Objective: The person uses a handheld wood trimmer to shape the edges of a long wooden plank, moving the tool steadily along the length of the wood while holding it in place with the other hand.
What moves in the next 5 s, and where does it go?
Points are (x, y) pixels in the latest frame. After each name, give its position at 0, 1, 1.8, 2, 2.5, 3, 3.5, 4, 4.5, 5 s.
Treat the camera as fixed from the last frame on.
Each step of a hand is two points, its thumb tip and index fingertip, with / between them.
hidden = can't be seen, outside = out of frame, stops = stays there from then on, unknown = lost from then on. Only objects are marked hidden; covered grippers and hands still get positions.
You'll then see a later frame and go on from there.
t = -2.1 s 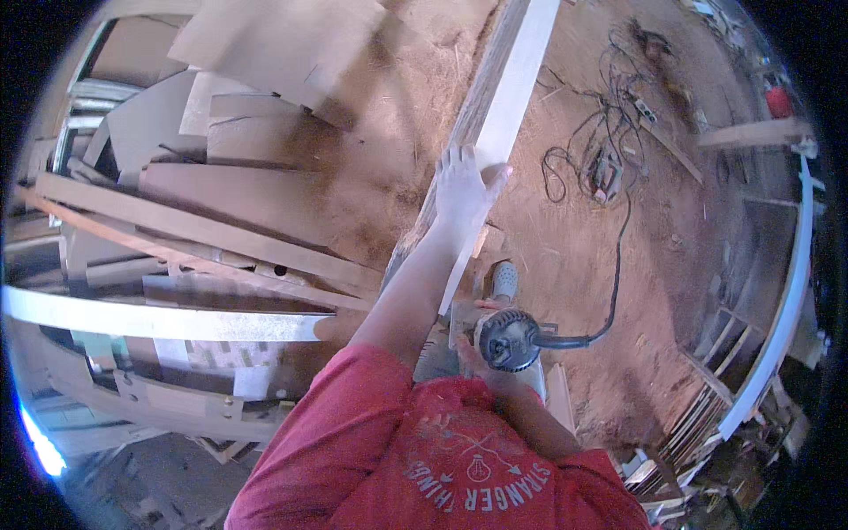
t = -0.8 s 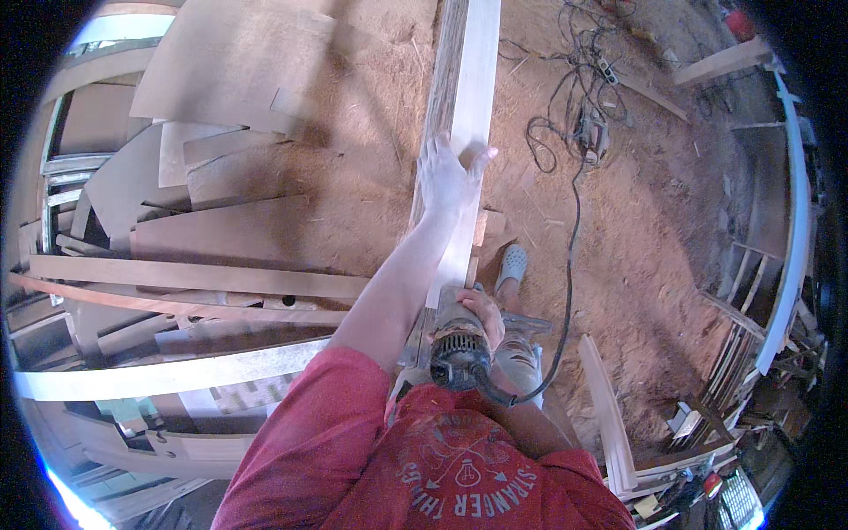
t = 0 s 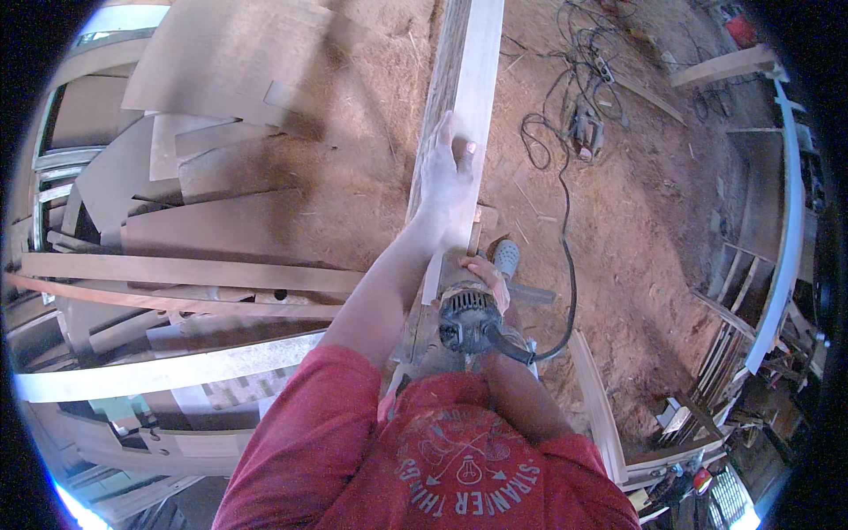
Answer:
corded handheld wood trimmer: (468, 314) (485, 231) (492, 154) (496, 138) (491, 106) (489, 79) (486, 53) (495, 26) (497, 15) (505, 4)
long pale wooden plank: (474, 106) (471, 116) (471, 100) (478, 87) (482, 56) (483, 30) (485, 8) (468, 87) (471, 66) (474, 62)
left hand: (474, 147)/(446, 118) (440, 148)/(447, 120) (442, 152)/(448, 122) (446, 155)/(447, 123) (458, 164)/(445, 124) (479, 169)/(444, 120) (475, 170)/(441, 127) (475, 171)/(437, 126) (478, 175)/(439, 127) (480, 184)/(442, 138)
right hand: (439, 296)/(472, 266) (444, 227)/(454, 208) (451, 170)/(484, 138) (452, 157)/(487, 122) (453, 126)/(492, 96) (453, 97)/(490, 70) (457, 74)/(491, 49) (466, 42)/(500, 23) (470, 30)/(499, 16) (478, 14)/outside

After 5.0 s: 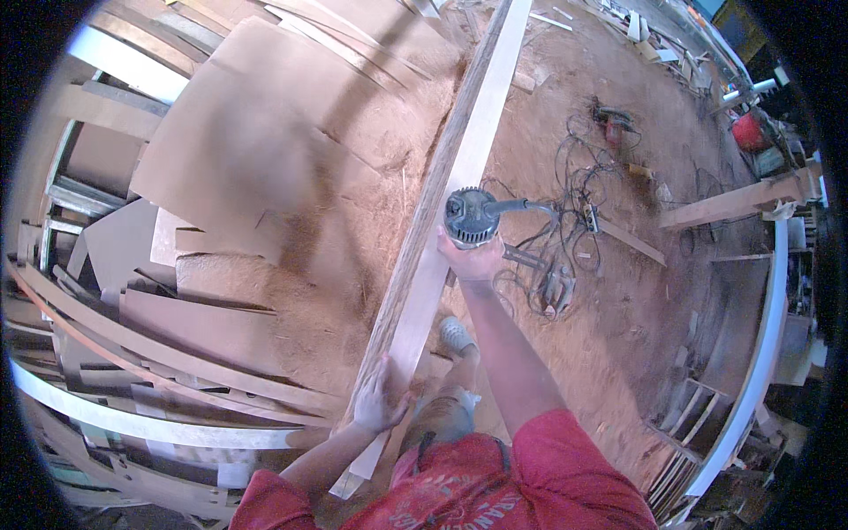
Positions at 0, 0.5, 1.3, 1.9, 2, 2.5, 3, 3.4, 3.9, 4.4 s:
corded handheld wood trimmer: (472, 219) (485, 189) (501, 151) (502, 134) (503, 131) (504, 134) (506, 119) (508, 105) (511, 86) (514, 73)
long pale wooden plank: (432, 272) (440, 251) (449, 232) (454, 211) (454, 205) (460, 175) (462, 174) (465, 168) (466, 161) (469, 151)
left hand: (409, 394)/(383, 355) (405, 399)/(382, 360) (404, 407)/(379, 366) (415, 380)/(388, 339) (425, 343)/(395, 303) (450, 194)/(438, 195) (450, 195)/(438, 195) (468, 203)/(435, 195) (467, 210)/(433, 198) (465, 215)/(430, 203)
right hand: (440, 232)/(471, 210) (450, 201)/(477, 185) (464, 162)/(490, 147) (468, 144)/(493, 132) (468, 140)/(492, 128) (467, 140)/(493, 123) (470, 125)/(495, 114) (478, 112)/(499, 98) (480, 93)/(500, 84) (484, 78)/(505, 73)

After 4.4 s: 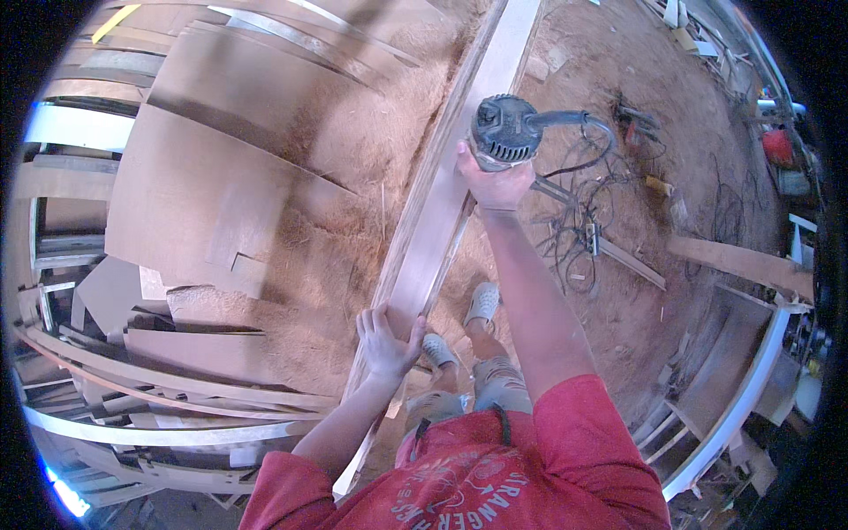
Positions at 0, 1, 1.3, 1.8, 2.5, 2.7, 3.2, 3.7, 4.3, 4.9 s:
corded handheld wood trimmer: (504, 134) (509, 86) (517, 68) (532, 40) (544, 15) (550, 10) (541, 0) (549, 2) outside outside
long pale wooden plank: (436, 231) (452, 164) (461, 149) (470, 138) (480, 127) (485, 123) (483, 100) (506, 19) stops
left hand: (421, 321)/(384, 304) (410, 328)/(378, 313) (412, 330)/(381, 313) (410, 336)/(378, 319) (411, 344)/(378, 324) (411, 347)/(378, 324) (413, 323)/(375, 295) (503, 39)/(478, 32) (520, 52)/(477, 29) (522, 53)/(475, 33)
right hand: (456, 144)/(491, 130) (473, 94)/(505, 82) (484, 78)/(514, 70) (492, 45)/(523, 38) (505, 23)/(538, 18) (512, 14)/(541, 13) (506, 4)/(530, 4) (512, 3)/outside outside outside

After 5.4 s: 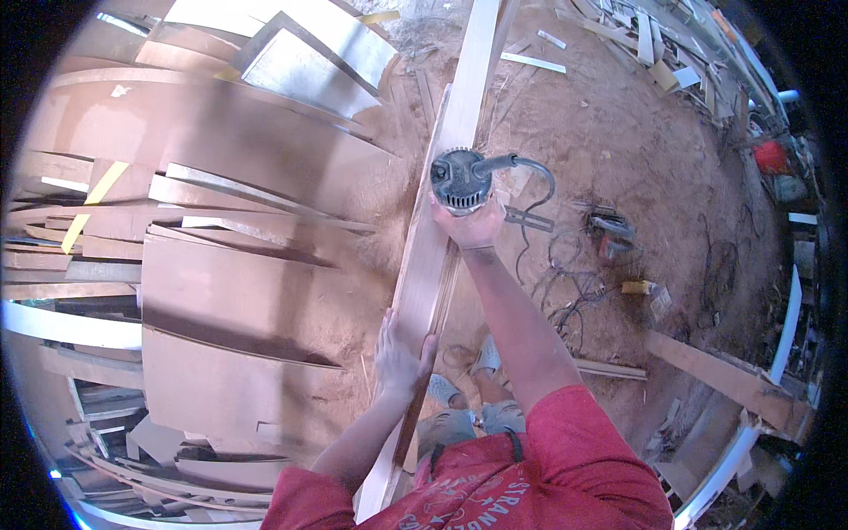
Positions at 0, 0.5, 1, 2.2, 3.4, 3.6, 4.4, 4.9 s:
corded handheld wood trimmer: (461, 182) (466, 144) (474, 117) (491, 68) (506, 33) (507, 31) (505, 17) (504, 10)
long pale wooden plank: (424, 265) (430, 242) (430, 232) (448, 191) (465, 172) (465, 172) (466, 151) (465, 149)
left hand: (433, 339)/(391, 311) (432, 343)/(392, 313) (429, 346)/(388, 315) (426, 358)/(390, 326) (430, 367)/(392, 336) (428, 372)/(392, 338) (431, 359)/(391, 336) (428, 357)/(388, 335)
right hand: (429, 204)/(470, 172) (441, 164)/(475, 139) (444, 137)/(480, 116) (459, 80)/(487, 69) (472, 45)/(497, 38) (474, 43)/(498, 37) (475, 26)/(500, 21) (473, 19)/(500, 16)

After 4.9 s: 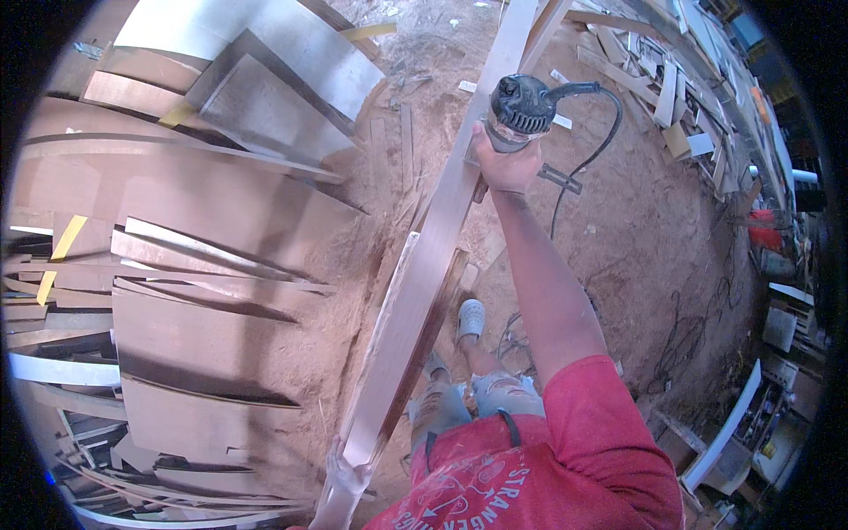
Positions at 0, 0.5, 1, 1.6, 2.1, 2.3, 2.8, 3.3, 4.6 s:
corded handheld wood trimmer: (519, 113) (527, 91) (600, 161) (560, 280) (452, 319) (454, 328) (463, 301) (471, 269) (513, 153)
long pale wooden plank: (433, 252) (437, 241) (447, 206) (454, 230) (458, 239) (461, 232) (465, 216) (465, 205) (454, 231)
left hand: (371, 465)/(339, 442) (371, 465)/(340, 442) (410, 368)/(369, 335) (429, 348)/(399, 323) (407, 366)/(387, 345) (414, 367)/(391, 339) (421, 373)/(387, 338) stops
right hand: (472, 125)/(511, 117) (485, 105)/(519, 100) (580, 151)/(592, 147) (521, 285)/(534, 275) (441, 325)/(464, 296) (434, 320)/(463, 295) (465, 282)/(472, 267) (495, 262)/(477, 236) (486, 164)/(519, 149)

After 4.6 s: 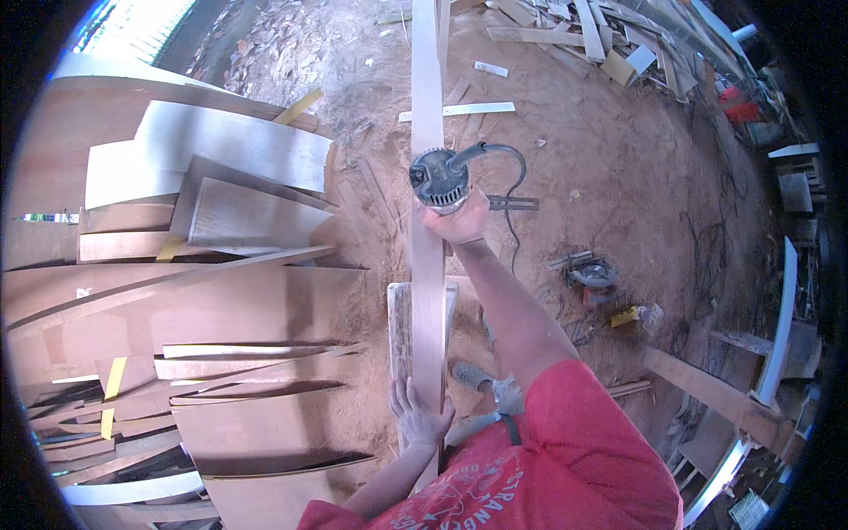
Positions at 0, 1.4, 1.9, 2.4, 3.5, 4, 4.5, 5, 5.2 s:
corded handheld wood trimmer: (440, 182) (444, 95) (449, 87) (442, 270) (455, 125) (460, 80) (460, 49) (456, 26) (446, 16)
long pale wooden plank: (428, 265) (433, 230) (434, 229) (423, 214) (440, 206) (450, 195) (456, 188) stops
left hand: (446, 400)/(408, 379) (448, 408)/(411, 385) (448, 403)/(413, 381) (443, 405)/(406, 384) (452, 409)/(415, 388) (455, 413)/(417, 390) (459, 412)/(417, 393) (454, 413)/(416, 393) (453, 418)/(416, 395)
right hand: (422, 203)/(444, 175) (417, 120)/(446, 96) (426, 114)/(447, 96) (411, 289)/(431, 259) (425, 144)/(439, 127) (426, 105)/(444, 83) (428, 74)/(447, 56) (429, 48)/(446, 38) (421, 35)/(441, 24)

